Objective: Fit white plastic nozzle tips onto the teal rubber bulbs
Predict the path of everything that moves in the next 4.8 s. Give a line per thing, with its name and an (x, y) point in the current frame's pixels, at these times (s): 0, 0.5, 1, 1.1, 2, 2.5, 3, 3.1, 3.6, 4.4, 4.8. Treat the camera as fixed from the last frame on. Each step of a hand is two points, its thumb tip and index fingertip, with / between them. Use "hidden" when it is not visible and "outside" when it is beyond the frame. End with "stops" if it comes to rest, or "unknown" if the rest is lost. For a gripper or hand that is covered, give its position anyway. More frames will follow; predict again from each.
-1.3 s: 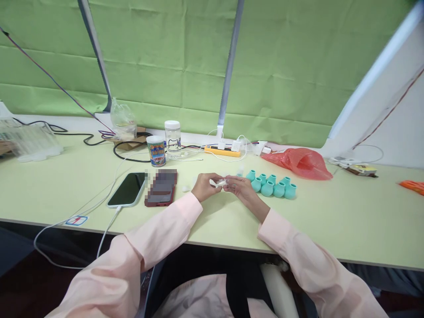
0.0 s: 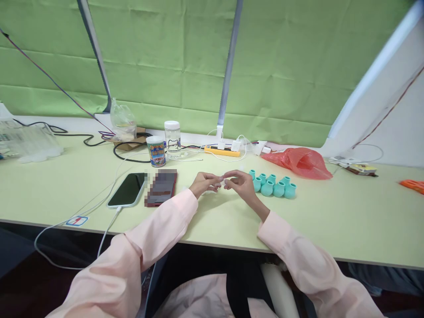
teal rubber bulb: (256, 185) (256, 185) (239, 191) (232, 195) (234, 184) (232, 188) (233, 192) (234, 192) (235, 198) (230, 189) (231, 190)
left hand: (223, 179)/(223, 181) (222, 177)/(223, 176) (221, 179)/(221, 177) (221, 178)/(221, 176) (224, 180)/(222, 178) (225, 186)/(225, 182) (225, 190)/(226, 185) (225, 191)/(226, 186) (225, 193)/(228, 187) (212, 184)/(209, 182) (216, 194)/(216, 189)
right hand: (226, 181)/(226, 175) (260, 179)/(260, 175) (241, 189)/(243, 185) (236, 193)/(237, 188) (231, 188)/(229, 184) (228, 190)/(229, 191) (226, 198)/(229, 198) (226, 199)/(230, 200) (226, 198)/(226, 202) (228, 182)/(223, 180) (228, 184)/(223, 182)

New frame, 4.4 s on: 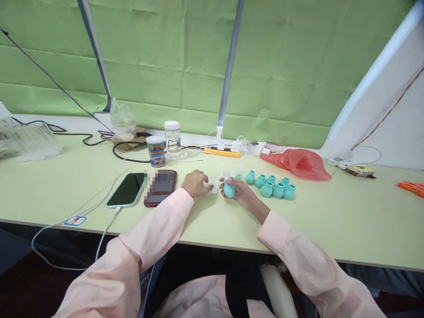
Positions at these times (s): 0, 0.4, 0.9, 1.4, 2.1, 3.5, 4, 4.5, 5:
teal rubber bulb: (229, 190) (231, 191) (236, 186) (233, 190) (233, 191) (250, 178) (247, 186) stops
white plastic nozzle tip: (227, 178) (227, 179) (227, 183) (224, 189) (223, 191) (245, 174) (253, 173) stops
small translucent nozzle cap: hidden (216, 186) (216, 180) (217, 188) (218, 188) (244, 170) (255, 170) stops
left hand: (212, 185)/(208, 182) (216, 195)/(215, 190) (220, 185)/(217, 179) (218, 193)/(216, 189) (218, 193)/(218, 190) (213, 193)/(217, 180) (209, 185)/(214, 177) (206, 184)/(211, 181) (206, 185)/(211, 182)
right hand: (228, 182)/(222, 181) (228, 185)/(222, 183) (230, 187)/(229, 189) (229, 193)/(227, 190) (227, 195)/(224, 194) (245, 179)/(250, 180) (248, 179)/(252, 172) (247, 178)/(253, 166) (244, 175)/(249, 165)

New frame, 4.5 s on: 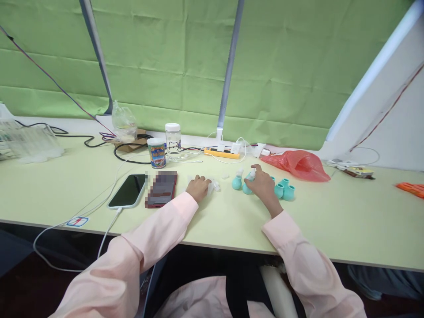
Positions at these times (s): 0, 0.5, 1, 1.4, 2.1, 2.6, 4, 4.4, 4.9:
left hand: (207, 185)/(211, 182) (206, 186)/(211, 183) (207, 186)/(211, 183) (204, 184)/(211, 182) (209, 196)/(211, 194) (212, 189)/(212, 191) (218, 190)/(221, 182) (218, 189)/(222, 183) (219, 190)/(223, 185)
right hand: (247, 179)/(253, 168) (244, 176)/(249, 166) (238, 180)/(238, 175) (221, 195)/(215, 184) (221, 197)/(216, 190) (221, 196)/(216, 191) (225, 185)/(224, 185) stops

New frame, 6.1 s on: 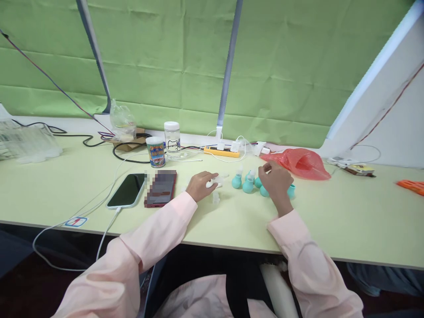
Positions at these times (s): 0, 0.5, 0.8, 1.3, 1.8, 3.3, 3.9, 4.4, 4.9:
teal rubber bulb: (264, 191) (265, 189) (262, 187) (235, 192) (232, 188) (233, 187) (232, 190) (234, 194) (234, 196)
white plastic nozzle tip: (218, 180) (219, 182) (218, 181) (218, 181) (219, 184) (221, 186) (222, 190) (224, 194) (224, 195)
left hand: (217, 183)/(219, 177) (217, 184)/(219, 178) (216, 184)/(218, 177) (216, 184)/(218, 176) (215, 187)/(219, 181) (220, 191)/(220, 185) (222, 194)/(222, 187) (223, 196)/(226, 192) (223, 198)/(226, 195)
right hand: (264, 169)/(264, 171) (266, 182)/(266, 179) (265, 181)/(266, 178) (237, 190)/(235, 183) (231, 193)/(228, 181) (229, 193)/(228, 183) (225, 197)/(225, 189) (227, 202)/(226, 196) (227, 203)/(227, 200)

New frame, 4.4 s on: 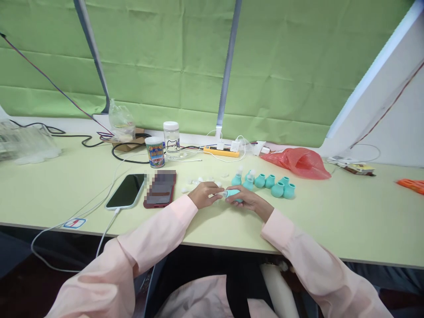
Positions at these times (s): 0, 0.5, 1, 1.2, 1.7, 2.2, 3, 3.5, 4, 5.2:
teal rubber bulb: (234, 194) (234, 196) (231, 194) (232, 191) (234, 190) (232, 194) (232, 193) (230, 196) (229, 198) (247, 198)
white plastic nozzle tip: (224, 194) (224, 195) (223, 188) (225, 184) (228, 186) (227, 190) (226, 190) (224, 193) (222, 196) (245, 185)
small translucent nozzle cap: hidden hidden hidden hidden hidden (207, 189) (220, 187) (218, 190) (216, 194) (244, 179)
left hand: (223, 197)/(226, 192) (223, 198)/(226, 196) (219, 188)/(225, 180) (211, 183)/(217, 175) (209, 194)/(210, 189) (209, 191)/(209, 189) (220, 189)/(219, 186) (217, 195)/(218, 188) (218, 199)/(218, 193) (211, 192)/(216, 190)
right hand: (227, 202)/(226, 196) (227, 204)/(227, 200) (225, 194)/(222, 190) (225, 190)/(224, 188) (226, 190)/(228, 190) (225, 195)/(226, 192) (225, 194)/(226, 195) (226, 196)/(227, 197) (223, 200)/(224, 202) (244, 193)/(244, 190)

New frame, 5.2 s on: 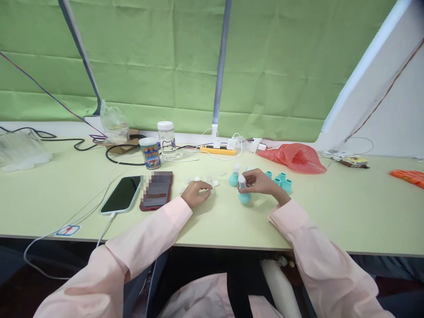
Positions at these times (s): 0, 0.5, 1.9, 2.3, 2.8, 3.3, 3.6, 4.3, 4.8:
teal rubber bulb: (244, 196) (257, 190) (261, 189) stops
white plastic nozzle tip: (242, 183) (258, 177) (263, 180) stops
white plastic nozzle tip: (213, 198) (213, 198) (219, 195) (220, 196) (220, 193) (221, 193) (221, 192) stops
small translucent nozzle cap: (240, 178) (258, 173) (264, 178) stops
left hand: (208, 192)/(213, 189) (203, 189)/(208, 182) (204, 189)/(204, 190) (207, 189)/(210, 188) (213, 194)/(217, 188) stops
right hand: (241, 191)/(241, 189) (255, 182)/(255, 180) (220, 198)/(214, 192) (220, 200)/(214, 194) (218, 197)/(216, 193) stops

